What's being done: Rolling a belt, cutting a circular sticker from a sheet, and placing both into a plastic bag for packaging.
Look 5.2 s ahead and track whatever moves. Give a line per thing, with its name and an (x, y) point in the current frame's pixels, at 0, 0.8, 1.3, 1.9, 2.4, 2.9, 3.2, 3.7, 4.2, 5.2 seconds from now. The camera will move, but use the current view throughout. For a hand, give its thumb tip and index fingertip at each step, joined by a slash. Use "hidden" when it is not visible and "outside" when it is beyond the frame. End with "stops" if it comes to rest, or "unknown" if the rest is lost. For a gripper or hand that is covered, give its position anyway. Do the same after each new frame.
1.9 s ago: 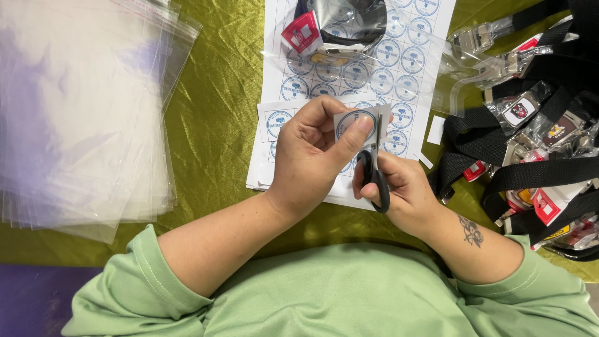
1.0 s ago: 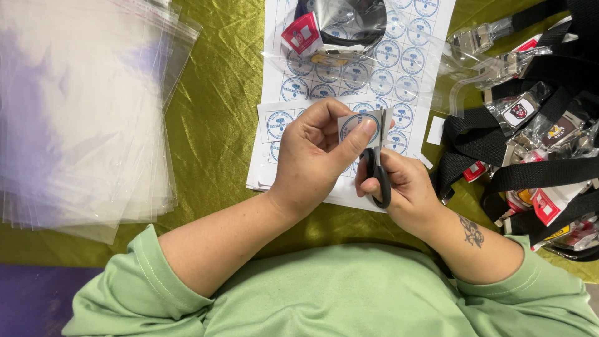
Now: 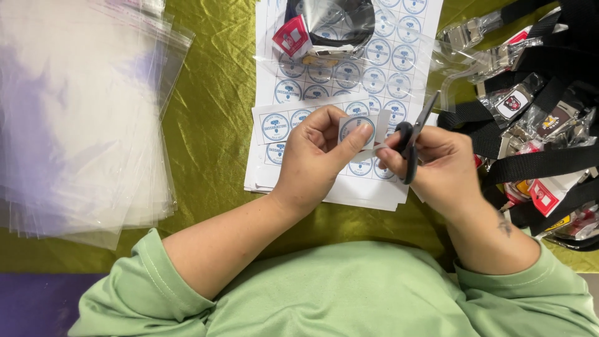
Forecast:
black-handled scissors: (413, 139) (366, 171) (359, 167) stops
cut-out round blue logo sticker: (357, 132) (339, 86) (407, 133) (423, 60) (400, 77) (369, 49) (345, 50) (337, 52) (333, 54) (317, 55)
rolled black belt with red tag: (328, 26) (328, 26) (328, 26) (325, 18) (321, 11) (333, 16) (329, 19) stops
clear plastic bag: (373, 56) (373, 56) (373, 56) (372, 44) (364, 46) (370, 47) (367, 50) (365, 51) stops
white paper offcut: (383, 126) (410, 162) (425, 183) stops
left hand: (367, 131)/(348, 139) (325, 92)/(332, 88) (384, 147)/(380, 127) (292, 63)/(283, 14) (292, 75)/(296, 18) (324, 78)/(302, 17) (303, 55)/(294, 19) (314, 71)/(310, 49) (311, 56)/(295, 46) (326, 71)/(304, 21)
right hand: (381, 154)/(387, 149) (378, 188)/(383, 161) (422, 141)/(426, 135) (438, 67)/(437, 58) (421, 82)/(415, 72) (388, 66)/(381, 64) (362, 59)/(356, 49) (355, 57)/(346, 61) (351, 58)/(337, 62) (337, 52)/(335, 59)

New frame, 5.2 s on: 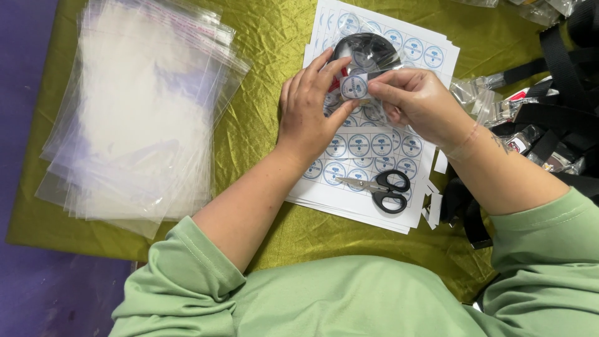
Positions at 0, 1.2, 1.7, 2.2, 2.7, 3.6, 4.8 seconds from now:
cut-out round blue logo sticker: (354, 88) (347, 86) (342, 86) (337, 84) (356, 102) (400, 119) hidden
rolled black belt with red tag: (365, 64) (365, 64) (364, 64) (363, 64) (366, 70) (384, 77) (370, 108)
clear plastic bag: (391, 89) (390, 89) (389, 89) (390, 86) (408, 78) (423, 71) (409, 98)
left hand: (358, 102)/(347, 61) (358, 101)/(348, 60) (358, 103)/(349, 60) (356, 104)/(348, 60) (367, 118)/(357, 67) (375, 113)/(348, 54) (336, 74)/(336, 74)
right hand: (372, 87)/(369, 93) (389, 112)/(367, 89) (383, 109)/(360, 83) (383, 110)/(352, 79) (547, 85)/(538, 68) (471, 72)/(475, 77) (463, 95)/(459, 81)

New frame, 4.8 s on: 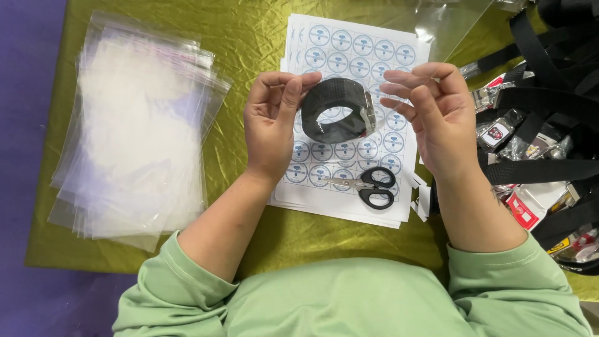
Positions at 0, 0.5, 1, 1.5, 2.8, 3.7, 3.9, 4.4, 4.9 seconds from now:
cut-out round blue logo sticker: hidden hidden hidden hidden hidden (327, 151) (330, 156) (350, 138) (341, 135)
rolled black belt with red tag: (338, 111) (337, 112) (337, 113) (336, 116) (335, 108) (333, 101) (338, 109) (368, 92) (360, 92)
clear plastic bag: (360, 98) (358, 98) (356, 100) (355, 102) (348, 105) (344, 113) (348, 113) (364, 106) (360, 105)
left hand: (295, 84)/(297, 84) (296, 82)/(298, 79) (298, 81)/(297, 79) (296, 78)/(281, 72) (294, 78)/(292, 79) (301, 78)/(330, 85) (311, 84)/(332, 84) (328, 93)/(332, 92) (332, 94)/(327, 97)
right hand: (418, 90)/(415, 77) (416, 83)/(411, 83) (418, 86)/(416, 79) (415, 87)/(441, 79) (419, 87)/(415, 89) (407, 89)/(383, 89) (391, 102)/(378, 90) (396, 92)/(389, 88) (383, 99)/(381, 95)

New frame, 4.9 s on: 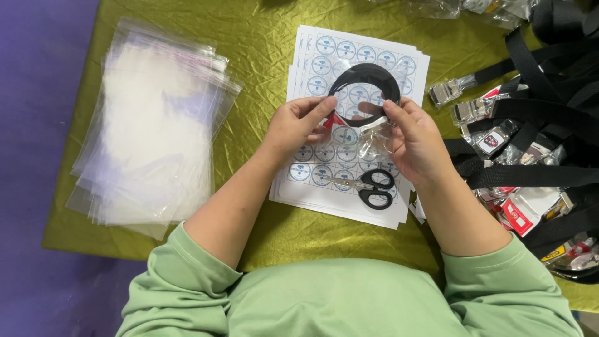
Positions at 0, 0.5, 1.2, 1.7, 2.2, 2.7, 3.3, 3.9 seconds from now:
cut-out round blue logo sticker: (344, 137) (245, 47) (160, 22) (157, 16) hidden hidden hidden hidden
rolled black belt with red tag: (363, 96) outside outside outside outside outside outside outside
clear plastic bag: (363, 109) (268, 13) outside outside outside outside outside outside
left hand: (336, 98)/(332, 102) outside outside outside outside (214, 5)/outside (201, 35)/outside (221, 2)/outside
right hand: (384, 103)/(383, 100) (391, 106)/(379, 100) (374, 115)/(364, 108) (373, 114)/(363, 109) (376, 113)/(363, 108) (374, 115)/(361, 109) (373, 115)/(361, 110) (370, 116)/(359, 109)

